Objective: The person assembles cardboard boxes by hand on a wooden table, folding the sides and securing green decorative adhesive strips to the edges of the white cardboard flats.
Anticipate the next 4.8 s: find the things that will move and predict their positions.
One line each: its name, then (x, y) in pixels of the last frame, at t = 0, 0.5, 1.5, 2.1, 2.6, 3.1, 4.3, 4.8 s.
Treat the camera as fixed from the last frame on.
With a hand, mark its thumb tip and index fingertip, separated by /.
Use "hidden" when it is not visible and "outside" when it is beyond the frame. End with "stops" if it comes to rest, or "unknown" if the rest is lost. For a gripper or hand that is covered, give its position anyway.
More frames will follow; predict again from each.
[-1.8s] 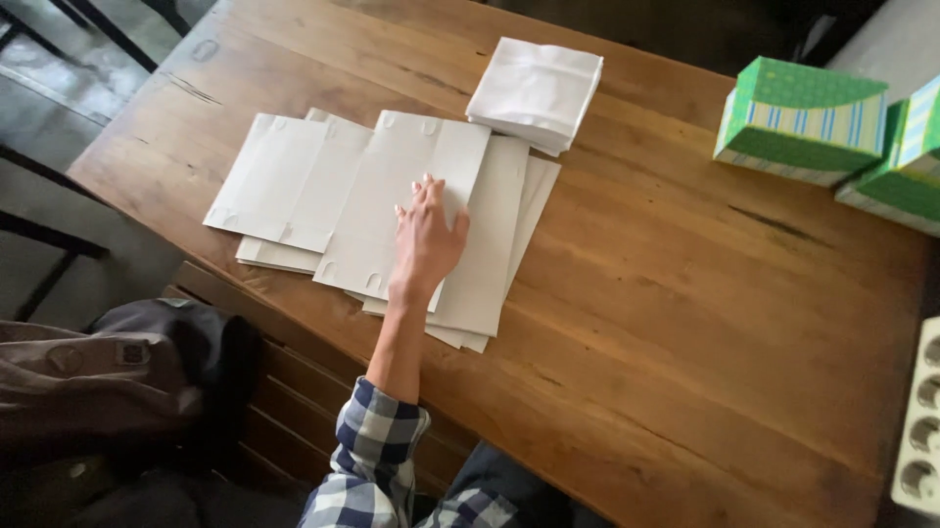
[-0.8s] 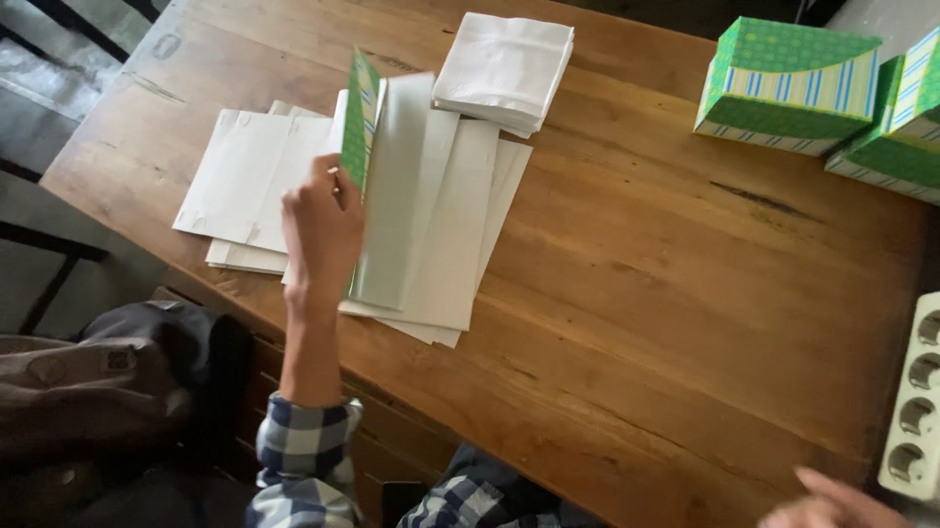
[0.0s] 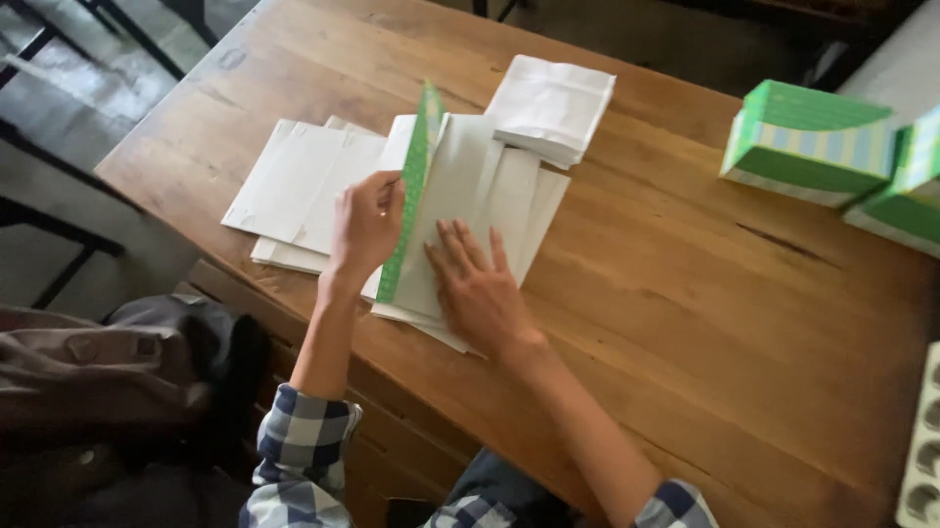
green and white cardboard box flat: (399, 191) (384, 189) (330, 177) (271, 188) (321, 178) (372, 169) (644, 348) (666, 391)
green and white cardboard box flat: (411, 191) (390, 191) (332, 181) (271, 191) (324, 188) (379, 184) hidden (538, 406)
left hand: (403, 181)/(405, 177) (372, 172)/(378, 169) (301, 146)/(303, 139) (255, 225)/(257, 210) unknown
right hand: (442, 288)/(426, 246) (450, 289)/(435, 250) (442, 288)/(434, 252) (453, 307)/(413, 271) (465, 312)/(425, 270) (461, 297)/(437, 271) (773, 367)/(758, 360) (815, 448)/(803, 428)

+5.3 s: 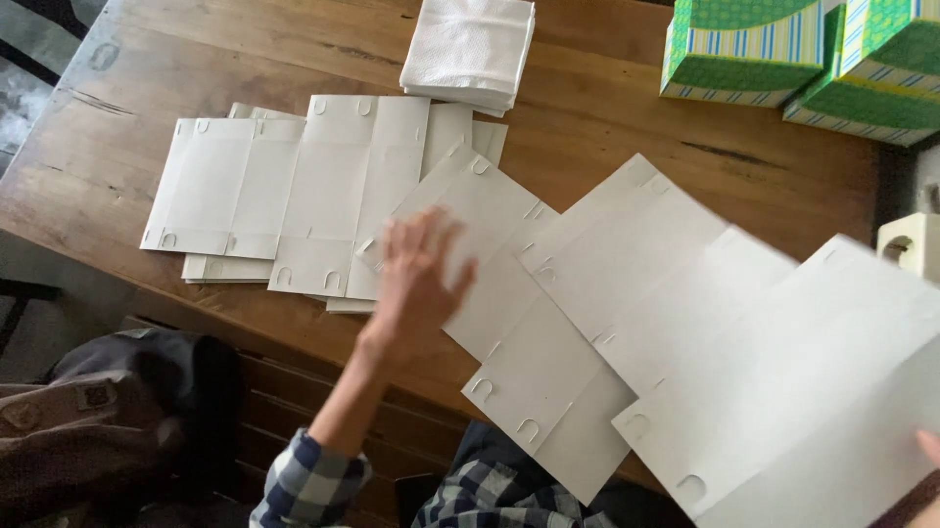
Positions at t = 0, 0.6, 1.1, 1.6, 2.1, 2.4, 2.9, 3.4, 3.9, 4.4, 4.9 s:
green and white cardboard box flat: (676, 347) (719, 354) (719, 351) (722, 349) (700, 341) (696, 342) (681, 352) (663, 356) (643, 347) (639, 335) (650, 331)
green and white cardboard box flat: (514, 315) (486, 322) (378, 225) (362, 242) (325, 199) (306, 209) (312, 205) stops
left hand: (478, 266)/(458, 223) (418, 243)/(385, 212) (221, 178)/(205, 154) (185, 231)/(179, 221) (177, 208)/(173, 199) (158, 206)/(159, 199) (437, 298)/(449, 273) (626, 438)/(626, 353) (661, 445)/(645, 357) (628, 472)/(649, 385) (530, 387)/(473, 326)

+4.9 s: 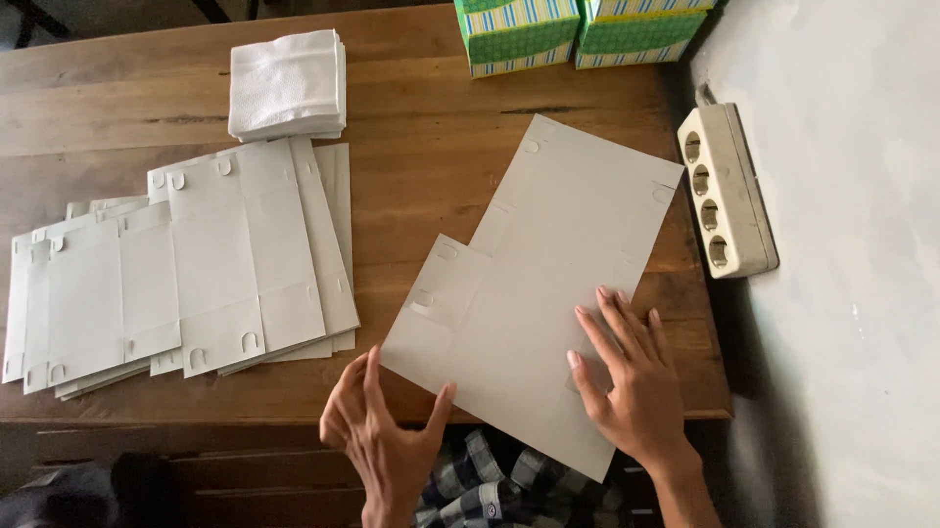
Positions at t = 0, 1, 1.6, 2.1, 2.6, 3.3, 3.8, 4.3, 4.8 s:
green and white cardboard box flat: (536, 293) (460, 308) (456, 303) (453, 307) (455, 297) (457, 303) (457, 301) (442, 298) (435, 303)
left hand: (452, 385)/(378, 348) (301, 273)/(280, 248) (580, 383)/(559, 311) (594, 377)/(573, 322) (584, 341)/(589, 282) (589, 341)/(588, 283) (574, 348)/(583, 285) outside/(666, 527) (597, 475)/(642, 447)
right hand: (573, 355)/(579, 307) (548, 399)/(542, 370) (611, 339)/(633, 304) (626, 344)/(625, 319) (625, 334)/(637, 291) (608, 325)/(600, 286) (587, 333)/(582, 291) (572, 335)/(574, 290) (562, 334)/(568, 291)

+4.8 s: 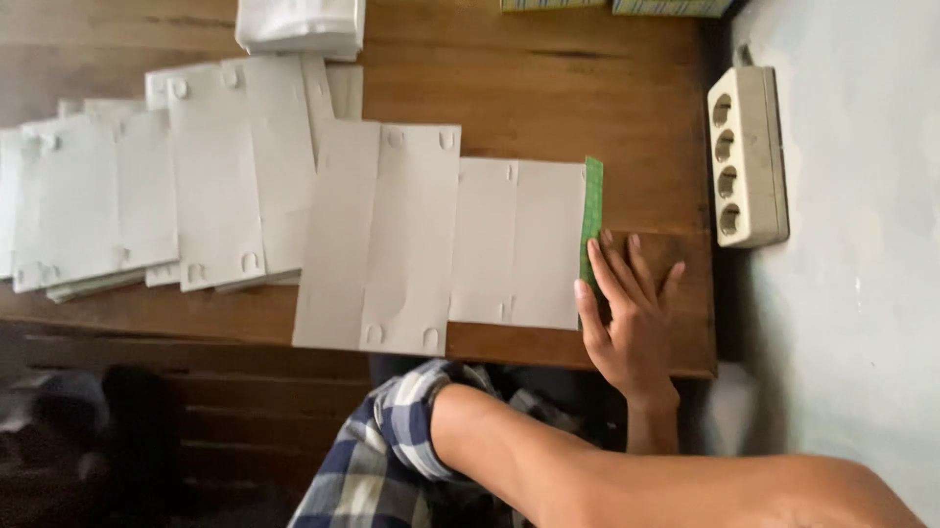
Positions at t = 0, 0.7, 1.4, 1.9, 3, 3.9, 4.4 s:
green and white cardboard box flat: (452, 241) (448, 241) (458, 246) (465, 245) (462, 257) stops
left hand: (635, 399)/(681, 378) (600, 255)/(636, 233) (648, 327)/(681, 298) (586, 289)/(593, 241) (586, 295)/(594, 240) (591, 299)/(595, 247) (585, 298)/(590, 241)
right hand: (579, 284)/(590, 242) (580, 290)/(590, 245) (579, 301)/(593, 257) (625, 285)/(630, 263) (594, 274)/(630, 262) (600, 191)/(637, 185) (598, 234)/(632, 208)

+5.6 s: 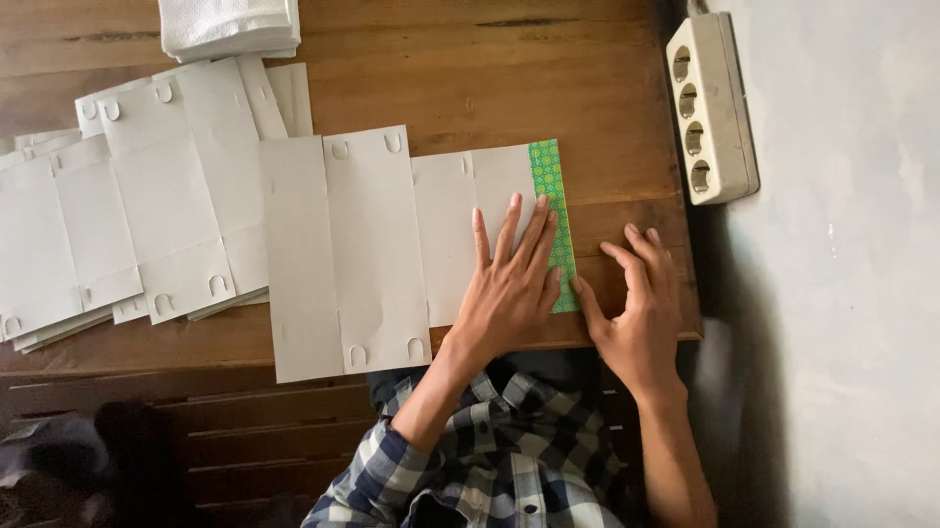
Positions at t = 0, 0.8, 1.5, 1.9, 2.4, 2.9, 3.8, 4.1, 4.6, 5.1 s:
right hand: (570, 281)/(602, 248) (566, 204)/(596, 178) (562, 184)/(596, 150) (569, 237)/(602, 200) (575, 280)/(607, 241) (570, 258)/(600, 223) (563, 175)/(588, 145) (568, 200)/(585, 171) (574, 268)/(596, 232) (573, 276)/(602, 238)

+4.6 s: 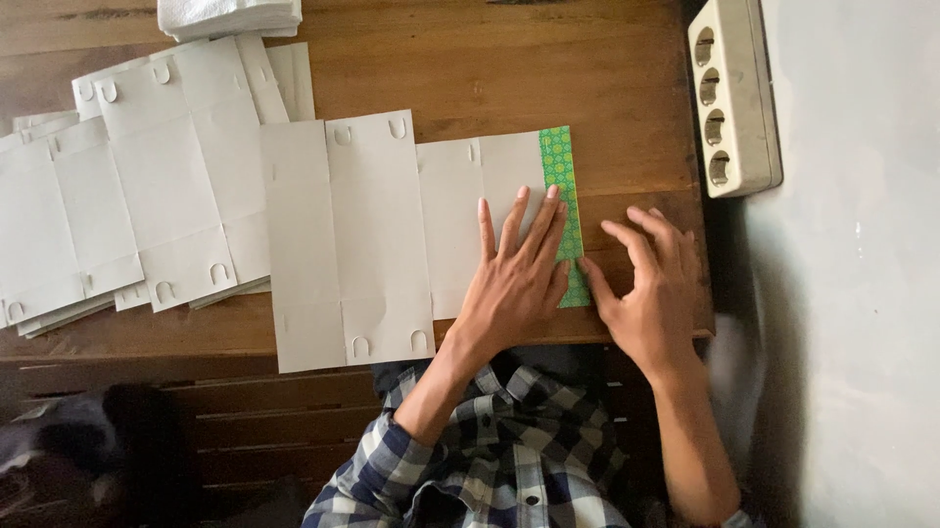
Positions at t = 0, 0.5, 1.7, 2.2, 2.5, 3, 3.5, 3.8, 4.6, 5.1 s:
green and white cardboard box flat: (426, 232) (426, 233) (425, 236) (416, 238) (401, 251) (443, 249) (422, 254) (413, 246) (451, 238) (451, 233)
left hand: (564, 268)/(564, 206) (565, 269)/(565, 207) (565, 267)/(559, 205) (471, 317)/(491, 288) (247, 343)/(254, 310) (298, 366)/(294, 330) (95, 364)/(93, 367) (129, 197)/(133, 208) (498, 311)/(517, 243) (575, 307)/(588, 213)
right hand: (582, 262)/(606, 226) (581, 270)/(612, 232) (563, 158)/(607, 107) (583, 256)/(527, 241) (589, 248)/(572, 247) (623, 236)/(623, 228) (666, 232)/(688, 217) (654, 207)/(666, 184) (599, 217)/(618, 187) (633, 213)/(644, 180)

